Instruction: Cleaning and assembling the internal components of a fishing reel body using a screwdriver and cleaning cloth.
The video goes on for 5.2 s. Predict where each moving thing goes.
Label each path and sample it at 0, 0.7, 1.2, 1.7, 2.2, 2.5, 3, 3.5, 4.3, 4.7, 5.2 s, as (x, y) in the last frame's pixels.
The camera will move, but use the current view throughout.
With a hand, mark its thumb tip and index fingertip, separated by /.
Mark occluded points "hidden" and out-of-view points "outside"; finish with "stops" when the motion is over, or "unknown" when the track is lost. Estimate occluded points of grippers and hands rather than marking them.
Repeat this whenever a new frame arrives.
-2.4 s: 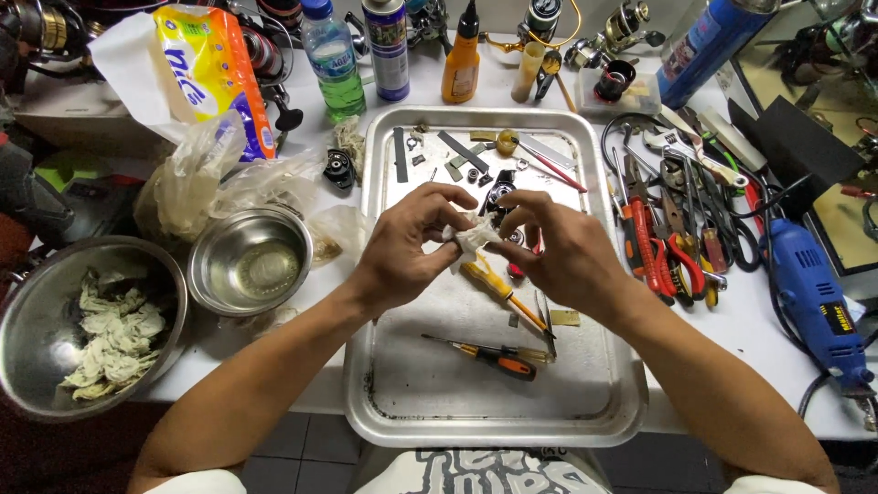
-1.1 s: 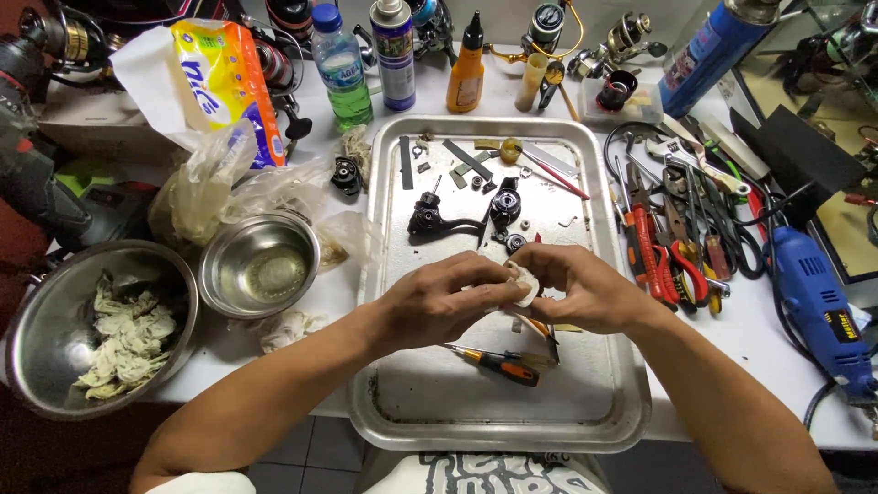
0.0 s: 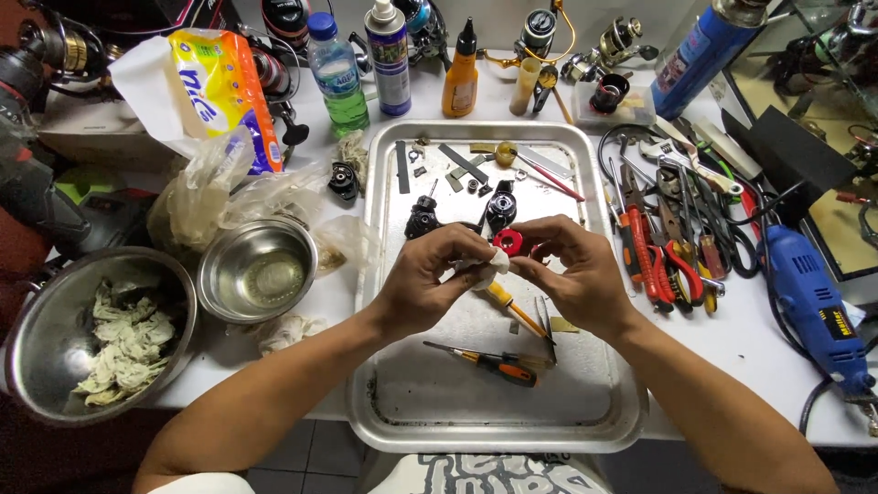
crumpled white tissue: (491, 263) (486, 256) (473, 259) (471, 260) (490, 282) (518, 253) (507, 266) (503, 260) (489, 258) (502, 261) (505, 261)
small red reel cap: (508, 243) (510, 253) (498, 266) (506, 254) (494, 247) (482, 235) (491, 250) hidden hidden (502, 280) (503, 278)
left hand: (488, 272)/(493, 256) (490, 267)/(489, 255) (487, 270)/(482, 246) (484, 262)/(482, 251) (485, 256)/(495, 242) (473, 235)/(486, 232) (493, 264)/(492, 256) (499, 283)/(495, 256) (492, 285)/(491, 257) (499, 298)/(493, 238) (500, 293)/(489, 230)
right hand: (507, 268)/(512, 229) (506, 273)/(506, 237) (500, 277)/(492, 251) (503, 267)/(499, 246) (489, 301)/(502, 225) (514, 257)/(517, 238) (512, 269)/(513, 255) (508, 260)/(505, 263) (521, 265)/(494, 259) (513, 270)/(501, 260) (516, 266)/(504, 261)

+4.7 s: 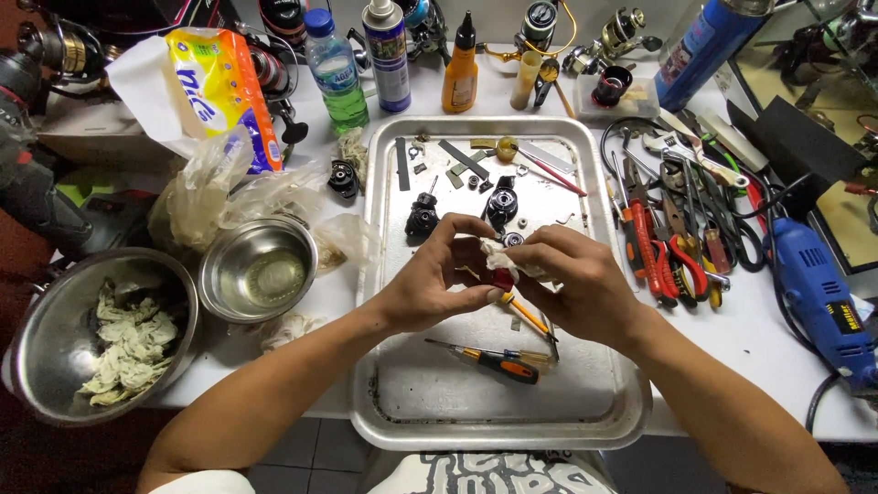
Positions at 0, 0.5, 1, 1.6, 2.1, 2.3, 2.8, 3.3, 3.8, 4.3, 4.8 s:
crumpled white tissue: (502, 258) (505, 257) (505, 254) (499, 262) (558, 213) (524, 253) (514, 270) (508, 252) (507, 283) (501, 282) (545, 256)
small red reel cap: (502, 277) (503, 275) (502, 272) (501, 277) (493, 255) (489, 254) (496, 274) (485, 255) (495, 271) (490, 265) (486, 260)
left hand: (499, 295)/(493, 234) (500, 289)/(489, 226) (500, 289)/(490, 212) (498, 284)/(492, 209) (479, 258)/(491, 207) (481, 260)/(500, 232) (497, 293)/(508, 259) (488, 272)/(493, 238) (495, 286)/(506, 257) (488, 269)/(504, 254) (476, 254)/(496, 239)
right hand: (513, 267)/(501, 257) (516, 262)/(504, 258) (517, 262)/(503, 256) (519, 262)/(502, 255) (571, 226)/(551, 218) (533, 266)/(525, 251) (516, 276)/(518, 264) (514, 270)/(501, 248) (515, 281)/(498, 285) (513, 290)/(498, 288) (548, 267)/(537, 259)

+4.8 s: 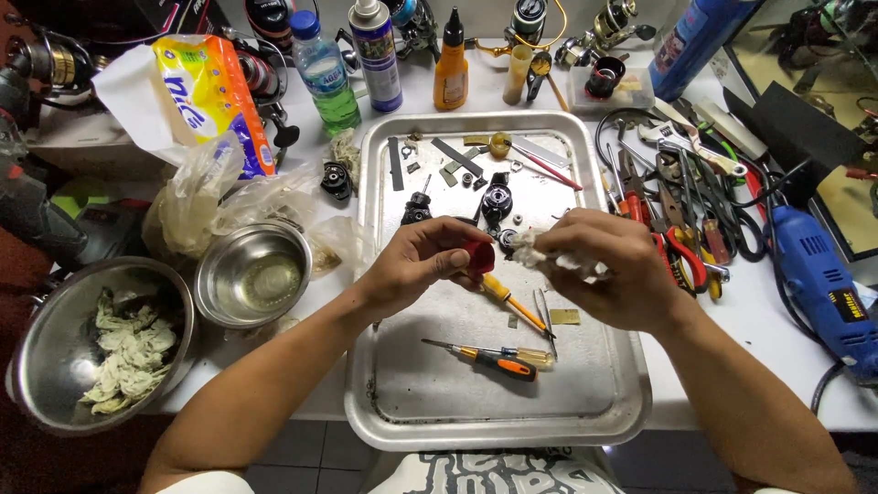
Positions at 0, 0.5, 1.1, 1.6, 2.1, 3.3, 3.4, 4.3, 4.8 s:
crumpled white tissue: (538, 251) (529, 280) (517, 288) (523, 276) (480, 307) (458, 338) (451, 337) (456, 330) (456, 330)
small red reel cap: (479, 257) (478, 259) (492, 269) (499, 268) (469, 243) (543, 206) (540, 208) (526, 241) (542, 223)
left hand: (469, 251)/(489, 235) (466, 248)/(489, 237) (489, 286)/(496, 253) (494, 287)/(497, 259) (453, 242)/(473, 218) (460, 334)/(466, 327) (456, 326)/(464, 323) (440, 206)/(413, 191) (443, 198)/(423, 173)
right hand: (542, 262)/(529, 255) (516, 286)/(518, 289) (501, 276)/(500, 275) (505, 270)/(508, 253) (475, 331)/(463, 287) (533, 226)/(534, 189) (532, 228)/(537, 188) (524, 261)/(525, 208) (540, 242)/(538, 188)

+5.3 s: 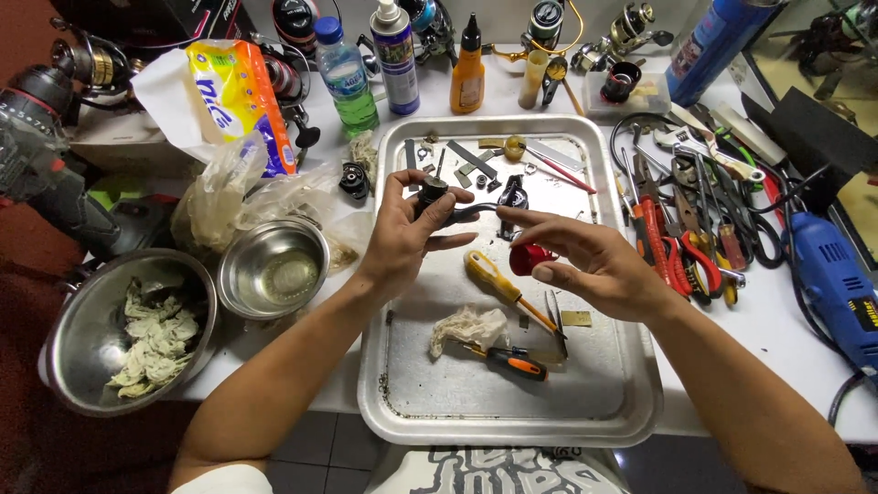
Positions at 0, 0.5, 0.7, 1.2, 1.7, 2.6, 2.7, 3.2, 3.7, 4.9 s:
small red reel cap: (531, 259) (550, 229) (556, 216) (543, 237) (550, 233) (517, 254) (518, 255) (512, 262) (497, 275) (488, 292)
black reel body with foot: (434, 200) (463, 228) (481, 245) (486, 254) (486, 255) (482, 259) (484, 260) (481, 259) (474, 264) (478, 272)
left hand: (448, 196)/(431, 177) (468, 251)/(472, 171) (490, 278)/(478, 187) (497, 277)/(491, 199) (499, 276)/(492, 202) (499, 280)/(494, 201) (498, 279)/(495, 205) (500, 281)/(503, 210) (499, 292)/(510, 215) (484, 314)/(508, 212)
right hand: (534, 271)/(510, 248) (553, 243)/(536, 217) (561, 236)/(553, 197) (545, 258)/(538, 213) (550, 254)/(544, 211) (530, 268)/(513, 234) (531, 268)/(513, 235) (527, 273)/(510, 240) (505, 289)/(496, 257) (499, 304)/(488, 272)

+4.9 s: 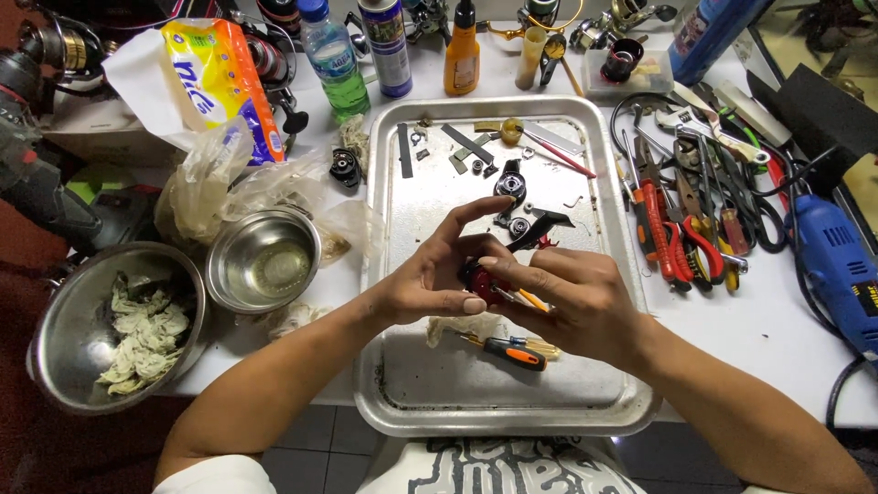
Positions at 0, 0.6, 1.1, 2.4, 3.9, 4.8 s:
small red reel cap: (484, 284) (494, 275) (521, 211) (499, 245) stops
black reel body with foot: (472, 269) (472, 259) (451, 243) (442, 229) (443, 222) (428, 214)
yellow-handled screwdriver: (530, 298) (530, 298) (530, 298) (486, 271) (573, 229) (557, 227)
left hand: (481, 306)/(505, 199) (470, 295)/(496, 186) (446, 227)/(459, 166) (451, 225)/(442, 195) (457, 236)/(448, 200) (457, 228)/(437, 193)
right hand: (496, 296)/(484, 263) (502, 287)/(496, 253) (521, 226)/(520, 194) (502, 284)/(508, 270) (575, 256)/(578, 216) (575, 252)/(570, 226)

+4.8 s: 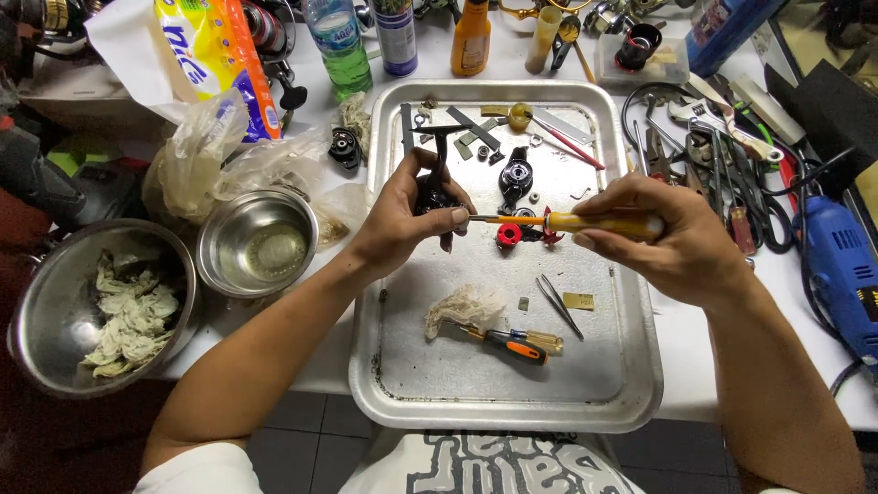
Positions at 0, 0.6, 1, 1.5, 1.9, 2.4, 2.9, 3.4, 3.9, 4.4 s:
right hand: (588, 247)/(584, 220) (581, 256)/(573, 240) (622, 213)/(603, 202) (621, 212)/(609, 201) (614, 216)/(601, 204) (603, 231)/(612, 190) (627, 208)/(603, 188) (607, 231)/(614, 181) (625, 199)/(594, 183) (621, 202)/(592, 177)

